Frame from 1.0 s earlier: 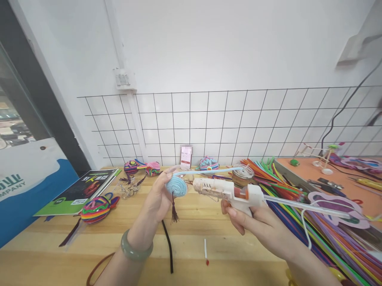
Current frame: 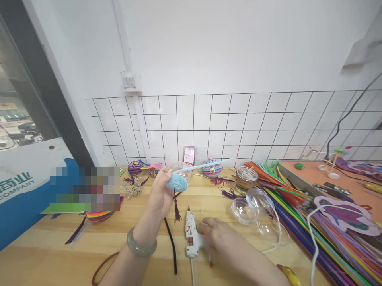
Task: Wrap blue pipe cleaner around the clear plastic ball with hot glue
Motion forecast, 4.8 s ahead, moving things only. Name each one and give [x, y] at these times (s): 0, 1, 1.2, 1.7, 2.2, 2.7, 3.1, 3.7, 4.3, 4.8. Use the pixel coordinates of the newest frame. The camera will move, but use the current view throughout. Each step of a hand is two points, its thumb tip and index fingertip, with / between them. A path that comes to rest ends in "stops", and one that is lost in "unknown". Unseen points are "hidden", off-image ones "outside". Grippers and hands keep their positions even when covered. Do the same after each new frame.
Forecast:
clear plastic ball wrapped with blue pipe cleaner: [175, 180] [202, 192] [202, 192] [204, 193] stops
white hot glue gun: [193, 237] [213, 241] stops
left hand: [174, 172]/[174, 165] [198, 185]/[195, 176] [198, 185]/[197, 176] [199, 186]/[200, 176] [200, 188]/[194, 181] [201, 189]/[200, 181] [200, 187]/[199, 180] [202, 188]/[201, 179] [202, 187]/[203, 183] [195, 184]/[205, 180]
right hand: [211, 241]/[201, 240] [227, 210]/[213, 195] [226, 212]/[212, 194] [224, 214]/[212, 196] [222, 213]/[213, 194] [219, 210]/[213, 192] [218, 211]/[213, 189] [219, 210]/[215, 185] [217, 210]/[213, 186] [218, 209]/[213, 189]

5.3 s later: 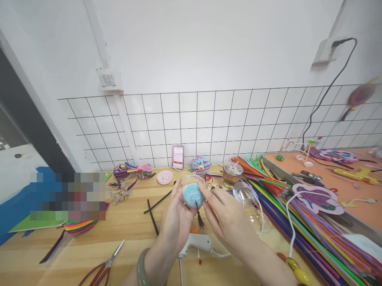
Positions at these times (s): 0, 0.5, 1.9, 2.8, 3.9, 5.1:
clear plastic ball wrapped with blue pipe cleaner: [192, 193] [195, 195] [198, 198] stops
left hand: [182, 186]/[182, 176] [182, 185]/[189, 178] [191, 193]/[195, 182] [192, 191]/[194, 181] [196, 192]/[194, 184] [195, 192]/[192, 184]
right hand: [205, 203]/[198, 185] [198, 208]/[196, 186] [201, 208]/[197, 189] [201, 209]/[195, 191] [200, 211]/[193, 189] [210, 195]/[209, 199]

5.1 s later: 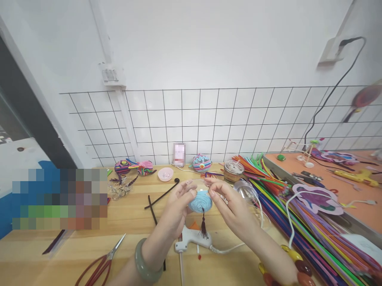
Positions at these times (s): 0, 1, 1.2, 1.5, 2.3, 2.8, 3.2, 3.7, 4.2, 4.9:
right hand: [212, 192]/[210, 196] [212, 192]/[212, 198] [212, 193]/[212, 197] [213, 193]/[211, 198] [214, 195]/[204, 190] [208, 205]/[202, 187] [209, 201]/[204, 186] [206, 205]/[205, 183] [210, 203]/[205, 183] [209, 206]/[203, 185]

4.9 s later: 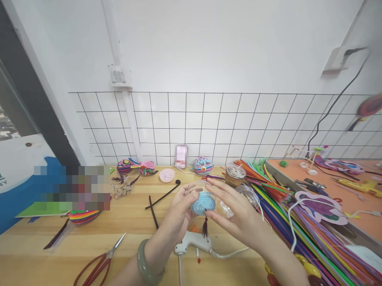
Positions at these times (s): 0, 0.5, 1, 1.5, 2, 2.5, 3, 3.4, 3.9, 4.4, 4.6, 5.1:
clear plastic ball wrapped with blue pipe cleaner: [202, 199] [198, 197] [175, 180] [166, 175] [160, 172] [169, 179] stops
white hot glue gun: [192, 240] [192, 240] [192, 240] [184, 231] [229, 187] [224, 190] [221, 191] [222, 190] [223, 190] [225, 189] stops
left hand: [199, 191]/[198, 184] [196, 188]/[196, 183] [171, 172]/[174, 168] [162, 168]/[162, 167] [156, 165]/[154, 163] [172, 171]/[164, 164] stops
right hand: [211, 209]/[205, 187] [232, 188]/[230, 176] [204, 220]/[201, 213] [201, 244]/[191, 230] [228, 199]/[219, 212] [220, 201]/[213, 211] [217, 203]/[226, 229] [217, 201]/[226, 228] [218, 202]/[230, 232] [219, 201]/[230, 228] stops

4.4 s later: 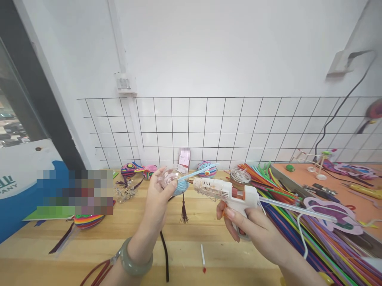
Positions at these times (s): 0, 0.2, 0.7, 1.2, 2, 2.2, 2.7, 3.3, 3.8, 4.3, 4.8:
clear plastic ball wrapped with blue pipe cleaner: [175, 182] [176, 183] [176, 182] [176, 181] [167, 178] [174, 182] [198, 197] [201, 198] stops
white hot glue gun: [231, 195] [231, 196] [232, 195] [232, 194] [190, 238] [188, 241] [194, 247] stops
left hand: [177, 178]/[167, 168] [176, 178]/[168, 168] [176, 178]/[167, 168] [174, 177]/[168, 168] [164, 172]/[160, 166] [173, 176]/[168, 168] [198, 193]/[193, 182] [199, 193]/[195, 182] [195, 191]/[197, 185] [195, 189]/[202, 188] [193, 189]/[200, 189]
right hand: [225, 207]/[237, 237] [225, 207]/[237, 236] [225, 206]/[238, 236] [225, 205]/[232, 231] [207, 249]/[197, 238] [203, 253]/[196, 244] [226, 202]/[216, 195] [225, 205]/[213, 201] [223, 207]/[211, 201] [221, 208]/[211, 200] [213, 210]/[209, 197]

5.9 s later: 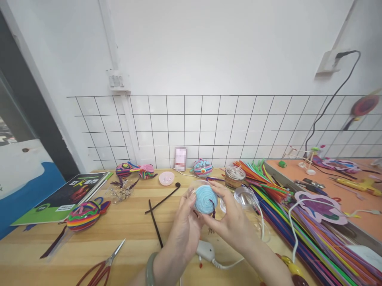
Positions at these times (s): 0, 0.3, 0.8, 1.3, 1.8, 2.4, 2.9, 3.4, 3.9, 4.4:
clear plastic ball wrapped with blue pipe cleaner: [204, 198] [205, 197] [201, 202] [199, 204] [199, 203] [192, 196] [178, 186] [172, 183] [166, 178] [169, 179]
white hot glue gun: [204, 249] [204, 249] [204, 249] [204, 249] [204, 249] [204, 249] [204, 249] [183, 237] [224, 185] [221, 195]
left hand: [194, 193]/[197, 186] [188, 186]/[196, 184] [197, 194]/[194, 185] [200, 196]/[194, 186] [200, 197]/[192, 186] [192, 191]/[186, 181] [174, 180]/[176, 177] [170, 176]/[170, 171] [163, 173]/[156, 166] [167, 175]/[156, 166]
right hand: [205, 209]/[210, 188] [208, 209]/[210, 189] [207, 212]/[200, 197] [208, 212]/[198, 198] [207, 212]/[199, 192] [216, 202]/[212, 184] [204, 248]/[193, 231] [205, 250]/[194, 237] [221, 193]/[211, 196] [220, 210]/[210, 216]

